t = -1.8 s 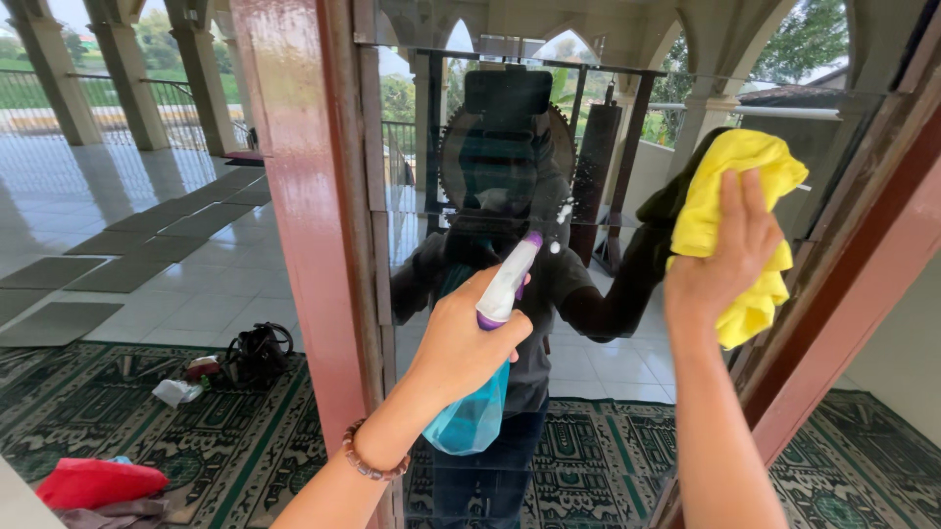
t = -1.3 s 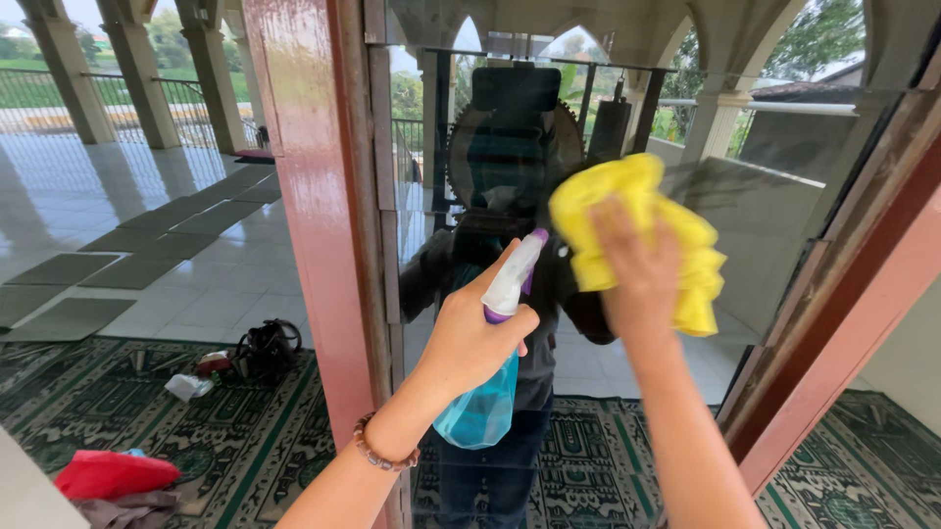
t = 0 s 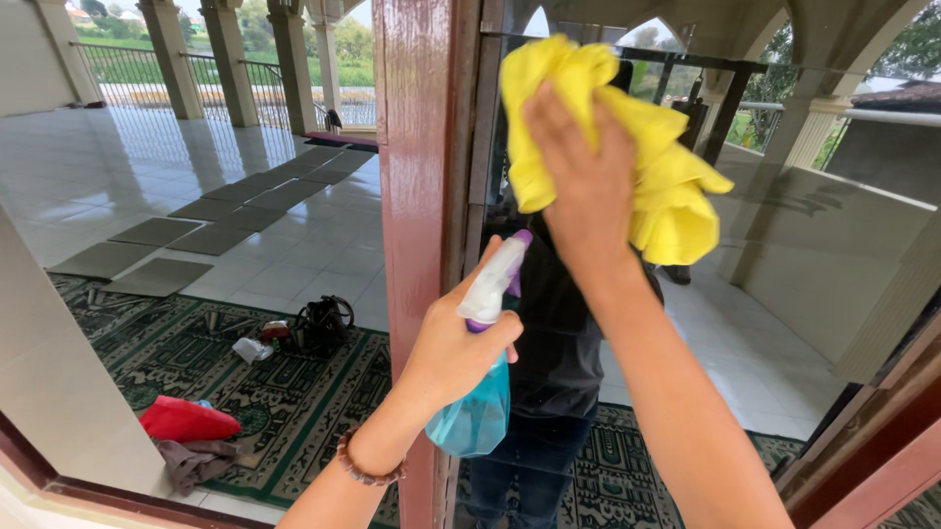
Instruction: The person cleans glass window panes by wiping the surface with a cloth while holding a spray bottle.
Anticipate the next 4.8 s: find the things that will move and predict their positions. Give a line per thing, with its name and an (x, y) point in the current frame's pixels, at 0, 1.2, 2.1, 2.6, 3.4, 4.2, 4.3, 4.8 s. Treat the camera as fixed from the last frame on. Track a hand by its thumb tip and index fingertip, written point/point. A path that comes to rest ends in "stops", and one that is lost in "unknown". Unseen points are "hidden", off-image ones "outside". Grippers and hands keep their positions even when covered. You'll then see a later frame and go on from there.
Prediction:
yellow cloth: (610, 147) (663, 158) (667, 139) outside outside outside outside (807, 304)
teal spray bottle with white and purple nozzle: (476, 350) (508, 353) (510, 342) (522, 341) (617, 194) (521, 410) (514, 415) (506, 437)
left hand: (515, 323)/(516, 240) (544, 328)/(554, 245) (548, 314)/(555, 232) (561, 314)/(569, 228) (682, 141)/(684, 105) (551, 387)/(555, 296) (542, 394)/(544, 303) (530, 421)/(533, 334)
right hand: (560, 161)/(532, 102) (631, 177)/(598, 128) (642, 157)/(597, 98) (908, 180)/outside outside outside (875, 244)/outside (776, 327)/(756, 272)

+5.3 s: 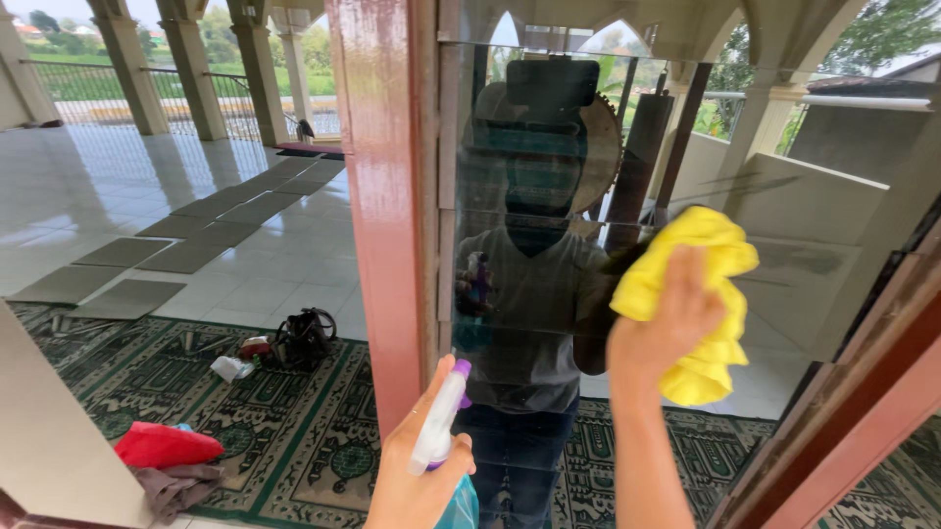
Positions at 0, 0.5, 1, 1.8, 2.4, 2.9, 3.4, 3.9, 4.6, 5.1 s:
yellow cloth: (688, 301) (578, 279) (643, 340) (597, 342) (563, 328) (643, 336) (581, 351) (723, 352) (608, 330) (756, 354)
teal spray bottle with white and purple nozzle: (444, 456) (427, 475) (443, 478) (442, 469) (433, 440) (431, 451) (473, 461) (542, 454) (540, 468) (500, 493)
left hand: (464, 448)/(456, 363) (446, 460)/(432, 380) (458, 467)/(450, 390) (462, 445)/(445, 362) (454, 417)/(439, 343) (453, 433)/(439, 354) (502, 447)/(503, 376) (571, 436)/(572, 386) (564, 450)/(550, 372) (523, 474)/(509, 392)
right hand: (654, 297)/(678, 248) (555, 294)/(529, 256) (605, 329)/(636, 295) (567, 350)/(554, 308) (538, 339)/(511, 310) (621, 348)/(604, 314) (569, 369)/(538, 338) (689, 352)/(697, 323) (557, 347)/(550, 310) (723, 338)/(755, 316)

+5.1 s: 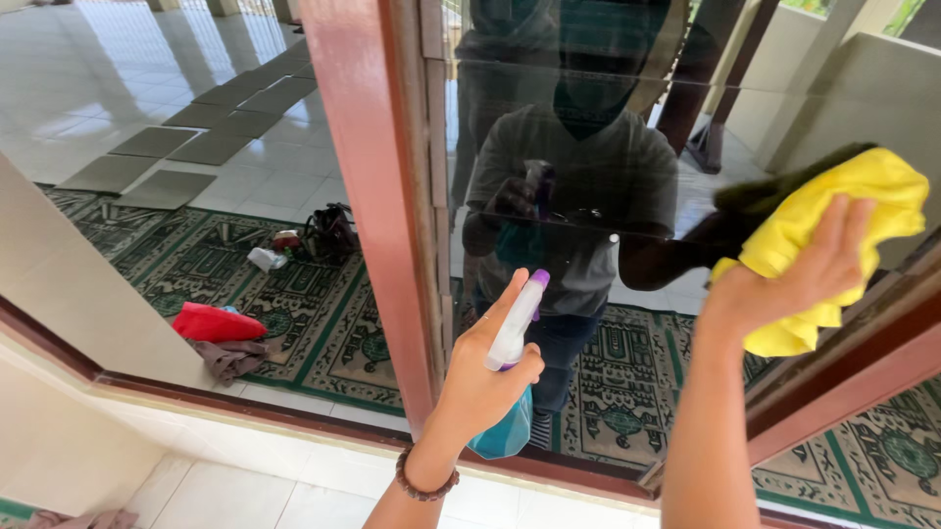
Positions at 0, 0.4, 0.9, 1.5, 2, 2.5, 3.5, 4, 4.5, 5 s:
yellow cloth: (820, 247) (563, 187) (769, 290) (631, 167) (903, 239) (817, 222) (883, 199) outside (552, 148) outside
teal spray bottle with white and purple nozzle: (506, 370) (463, 379) (461, 377) (471, 369) (481, 370) (504, 378) (546, 406) (513, 404) (446, 392) (431, 380)
left hand: (532, 355)/(524, 275) (484, 362)/(474, 291) (482, 360)/(475, 285) (490, 351)/(489, 277) (497, 357)/(496, 280) (520, 361)/(515, 287) (567, 385)/(544, 305) (533, 384)/(510, 301) (467, 366)/(448, 287) (453, 368)/(444, 282)
right hand: (782, 228)/(831, 201) (525, 195)/(506, 148) (714, 275)/(737, 250) (606, 188)/(569, 139) (847, 250)/(915, 206) (763, 243)/(814, 168) (820, 214)/(900, 143) (867, 194)/outside (527, 164)/(495, 88) (906, 230)/outside

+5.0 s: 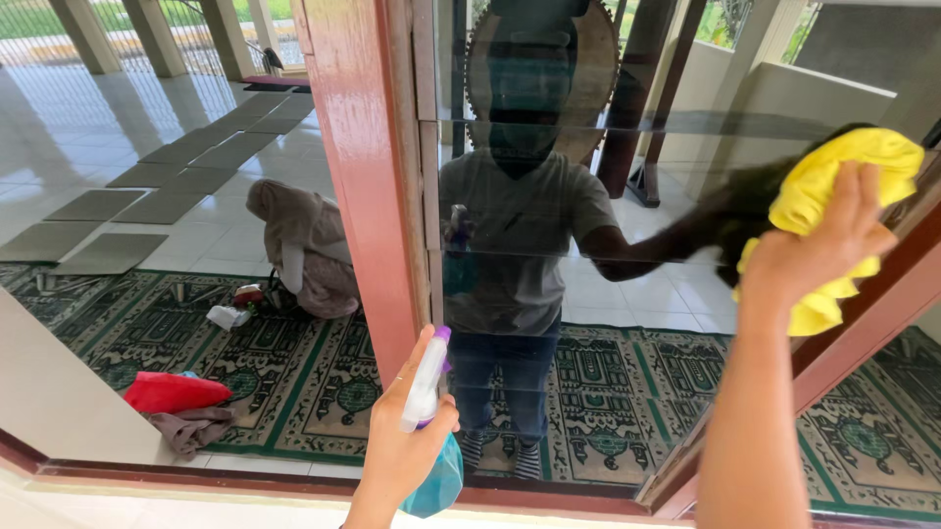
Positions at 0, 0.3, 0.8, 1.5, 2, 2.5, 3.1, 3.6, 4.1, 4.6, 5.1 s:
yellow cloth: (831, 220) (585, 202) (737, 204) (512, 297) (683, 314) (603, 304) (692, 356) (718, 370) (620, 354) (514, 328) (501, 333)
teal spray bottle with white and purple nozzle: (429, 426) (420, 426) (428, 429) (438, 443) (437, 448) (443, 438) (435, 458) (445, 456) (440, 472) (444, 482) (430, 476)
left hand: (449, 411)/(431, 329) (439, 408)/(419, 331) (448, 411)/(430, 334) (454, 420)/(438, 345) (454, 430)/(439, 352) (461, 424)/(449, 348) (450, 441)/(438, 367) (460, 437)/(450, 372) (456, 450)/(441, 391) (462, 460)/(447, 390) (443, 456)/(427, 386)
right hand: (810, 245)/(847, 168) (556, 218)/(577, 144) (722, 228)/(724, 174) (491, 312)/(458, 289) (652, 336)/(695, 284) (601, 316)/(560, 279) (660, 371)/(706, 335) (685, 368)/(701, 342) (623, 351)/(642, 358) (489, 336)/(482, 295) (468, 348)/(438, 319)

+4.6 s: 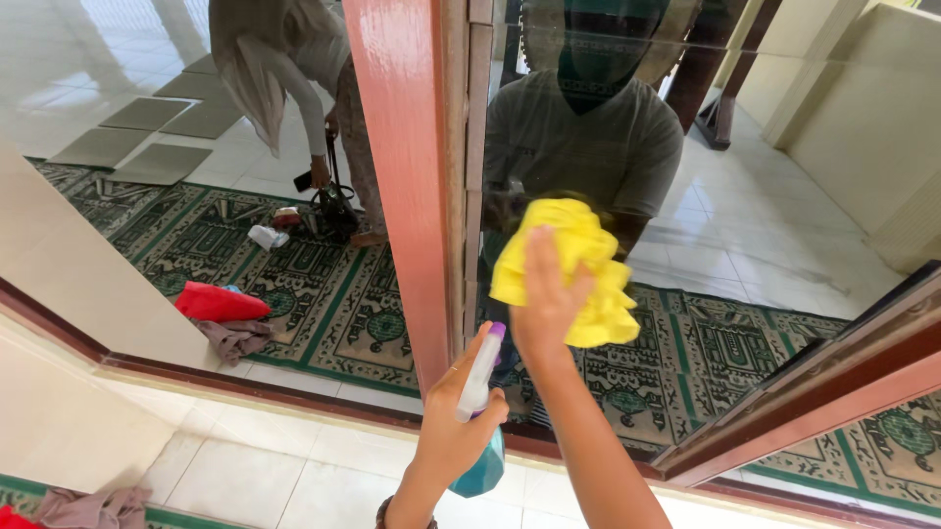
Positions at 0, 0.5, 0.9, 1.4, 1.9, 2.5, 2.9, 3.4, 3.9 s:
yellow cloth: (565, 272) (550, 276) (646, 270) (668, 265) (581, 262) (604, 308) (633, 326) (714, 345) (711, 291)
teal spray bottle with white and purple nozzle: (476, 416) (463, 408) (465, 396) (474, 398) (436, 409) (459, 415) (467, 417) (531, 423) (533, 409)
left hand: (497, 398)/(488, 328) (478, 391)/(468, 322) (479, 387)/(477, 313) (489, 384)/(486, 311) (449, 398)/(439, 321) (476, 403)/(468, 331) (484, 401)/(485, 348) (555, 406)/(558, 363) (554, 391)/(549, 360)
right hand: (536, 278)/(534, 233) (513, 288)/(485, 255) (629, 280)/(615, 234) (632, 276)/(670, 233) (571, 269)/(552, 228) (575, 306)/(594, 276) (617, 343)/(600, 310) (684, 357)/(705, 330) (676, 291)/(728, 274)

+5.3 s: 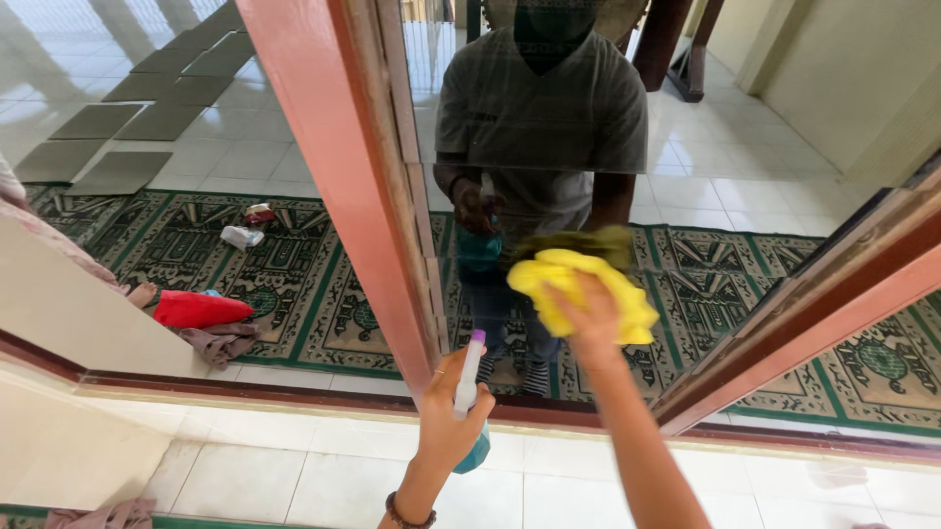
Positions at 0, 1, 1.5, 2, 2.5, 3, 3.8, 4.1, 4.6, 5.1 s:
yellow cloth: (582, 294) (692, 333) (648, 335) (603, 329) (525, 328) (682, 333) (532, 301) (518, 249) (504, 231) (510, 227)
teal spray bottle with white and purple nozzle: (469, 406) (488, 406) (490, 405) (470, 413) (459, 418) (473, 410) (448, 405) (463, 397) stops
left hand: (482, 385)/(478, 342) (500, 390)/(500, 350) (502, 390)/(503, 350) (483, 396)/(479, 352) (472, 397)/(468, 358) (486, 391)/(482, 350) (458, 386)/(449, 344) (474, 380)/(467, 336) (481, 373)/(474, 331) (479, 369)/(472, 328)
right hand: (558, 308)/(551, 285) (668, 335)/(701, 317) (622, 348)/(622, 323) (577, 334)/(600, 314) (505, 349)/(483, 336) (656, 339)/(672, 320) (502, 324)/(470, 300) (505, 258)/(469, 229) (481, 224)/(448, 176) (494, 223)/(454, 178)

